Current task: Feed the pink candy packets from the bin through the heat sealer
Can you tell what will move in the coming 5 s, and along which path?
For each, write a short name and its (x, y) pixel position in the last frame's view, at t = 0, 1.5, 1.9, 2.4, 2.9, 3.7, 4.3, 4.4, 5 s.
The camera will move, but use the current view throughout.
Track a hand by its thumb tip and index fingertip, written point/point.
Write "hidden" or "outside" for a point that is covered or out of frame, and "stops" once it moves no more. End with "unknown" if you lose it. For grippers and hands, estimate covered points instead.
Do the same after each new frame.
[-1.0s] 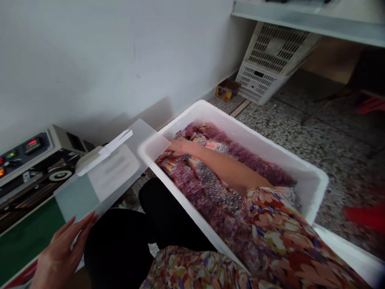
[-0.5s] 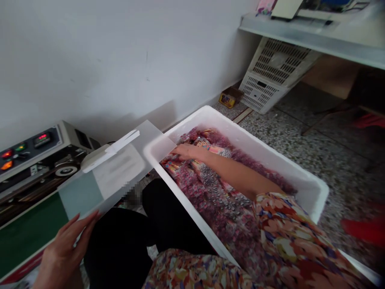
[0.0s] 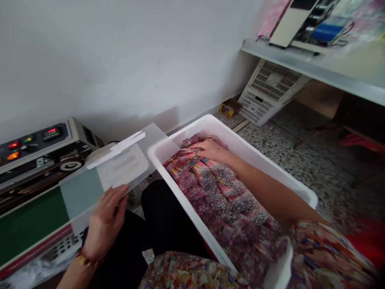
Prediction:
bunch of pink cartoon candy packets: (191, 153) (125, 158) (126, 163) (115, 168) (119, 167) (121, 164) (124, 160) (126, 159) (127, 160)
pink cartoon candy packet: hidden hidden hidden (90, 178) (59, 201) outside hidden hidden hidden
pink cartoon candy packet: hidden hidden hidden hidden (27, 188) (18, 208) outside outside hidden
pink cartoon candy packet: hidden hidden hidden hidden hidden (97, 177) (93, 179) (93, 179) (64, 201)
left hand: (127, 201)/(131, 186) (122, 161)/(111, 155) (119, 170)/(118, 159) (103, 179)/(104, 166) (60, 202)/(63, 187) (60, 199)/(63, 186) (95, 180)/(97, 169) (92, 180)/(98, 169) (58, 196)/(64, 186)
right hand: (197, 153)/(188, 150) (119, 155)/(127, 151) (125, 155)/(125, 144) (111, 165)/(105, 160) (104, 171)/(100, 167) (100, 171)/(97, 168) (102, 171)/(102, 166) (100, 172)/(100, 167) (92, 177)/(91, 174)

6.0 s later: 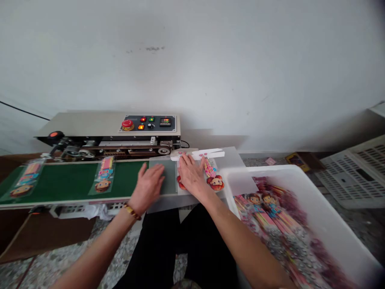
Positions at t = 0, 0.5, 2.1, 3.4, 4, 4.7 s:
pink cartoon candy packet: (182, 175) (173, 174) hidden hidden hidden hidden
bunch of red-haired cartoon candy packets: hidden hidden (251, 207) (279, 219) (216, 180) (197, 172)
left hand: (161, 176)/(165, 168) (174, 171)/(177, 161) (165, 212)/(178, 197) (235, 243)/(252, 232) (221, 180)/(217, 169) (188, 172)/(190, 164)
right hand: (181, 167)/(178, 158) (209, 166)/(204, 161) (255, 218)/(250, 202) (286, 233)/(276, 226) (236, 168)/(229, 172) (203, 157)/(207, 149)

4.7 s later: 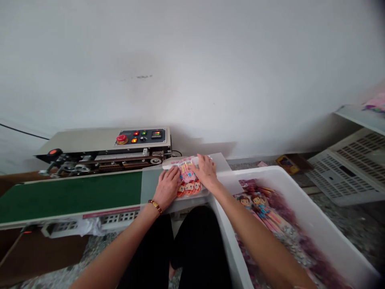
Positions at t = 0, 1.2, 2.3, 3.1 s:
bunch of red-haired cartoon candy packets: (188, 178) (191, 177) (178, 179) (176, 180)
red-haired cartoon candy packet: hidden (161, 182) (42, 192) hidden
red-haired cartoon candy packet: hidden hidden (134, 184) (43, 192)
left hand: (179, 180)/(181, 172) (164, 180)/(167, 170) (142, 180)/(146, 172) (141, 179)/(145, 172)
right hand: (192, 164)/(195, 157) (187, 178)/(182, 169) (172, 178)/(168, 173) (173, 176)/(168, 168)

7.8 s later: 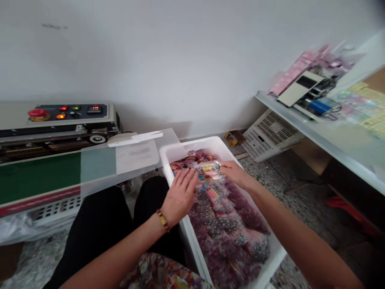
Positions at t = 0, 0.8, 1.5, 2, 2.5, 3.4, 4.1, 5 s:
bunch of colorful cartoon candy packets: (206, 171) (137, 154) (134, 150) (132, 152) (132, 152) (136, 149) stops
pink cartoon candy packet: hidden hidden hidden (108, 154) (96, 160) outside hidden hidden
pink cartoon candy packet: hidden hidden hidden hidden hidden (82, 161) outside hidden
pink cartoon candy packet: hidden hidden hidden hidden hidden (110, 151) (94, 159) outside
pink cartoon candy packet: hidden hidden hidden hidden hidden hidden (103, 144) (77, 158)
left hand: (194, 192)/(199, 174) (137, 151)/(136, 146) (118, 152)/(123, 143) (115, 157)/(121, 147) (99, 163)/(104, 151) (81, 164)/(89, 154) (93, 164)/(99, 153) (87, 164)/(90, 153)
right hand: (218, 170)/(215, 173) (141, 148)/(140, 146) (136, 143)/(142, 135) (134, 147)/(130, 142) (126, 149)/(124, 148) (123, 153)/(121, 150) (126, 153)/(123, 150) (116, 153)/(117, 150)

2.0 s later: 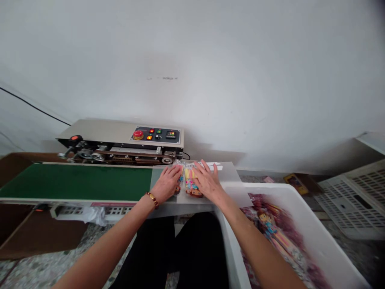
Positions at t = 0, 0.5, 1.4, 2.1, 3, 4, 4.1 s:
bunch of colorful cartoon candy packets: (191, 180) (191, 180) (196, 178) (196, 179) (197, 180) (176, 179) (176, 182)
pink cartoon candy packet: (176, 181) (163, 181) (69, 176) hidden hidden hidden hidden
pink cartoon candy packet: hidden hidden (153, 179) (82, 175) hidden hidden hidden
pink cartoon candy packet: hidden hidden (180, 180) (162, 180) (71, 174) hidden hidden
pink cartoon candy packet: hidden hidden hidden (185, 179) (154, 180) (56, 172) (56, 172)
pink cartoon candy packet: hidden hidden hidden hidden (182, 180) (133, 174) (133, 174)
left hand: (175, 181)/(182, 171) (162, 182)/(167, 171) (150, 181)/(156, 172) (158, 183)/(164, 173) (153, 182)/(157, 170) (160, 178)/(164, 172) (173, 182)/(179, 173)
right hand: (195, 177)/(191, 169) (188, 176)/(185, 173) (184, 180)/(182, 175) (187, 180)/(183, 175) (179, 178)/(178, 174) (175, 178)/(173, 171) (181, 177)/(178, 170)

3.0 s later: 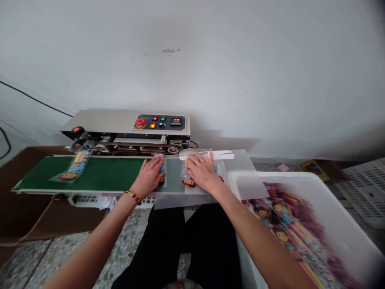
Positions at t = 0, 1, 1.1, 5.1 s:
bunch of colorful cartoon candy packets: (206, 170) (183, 170) (184, 172) hidden
pink cartoon candy packet: (159, 171) (52, 167) (52, 167) hidden
pink cartoon candy packet: (189, 173) (131, 168) (131, 168) hidden
left hand: (160, 172)/(163, 161) (166, 169)/(170, 162) (180, 172)/(186, 163) (194, 237)/(197, 231)

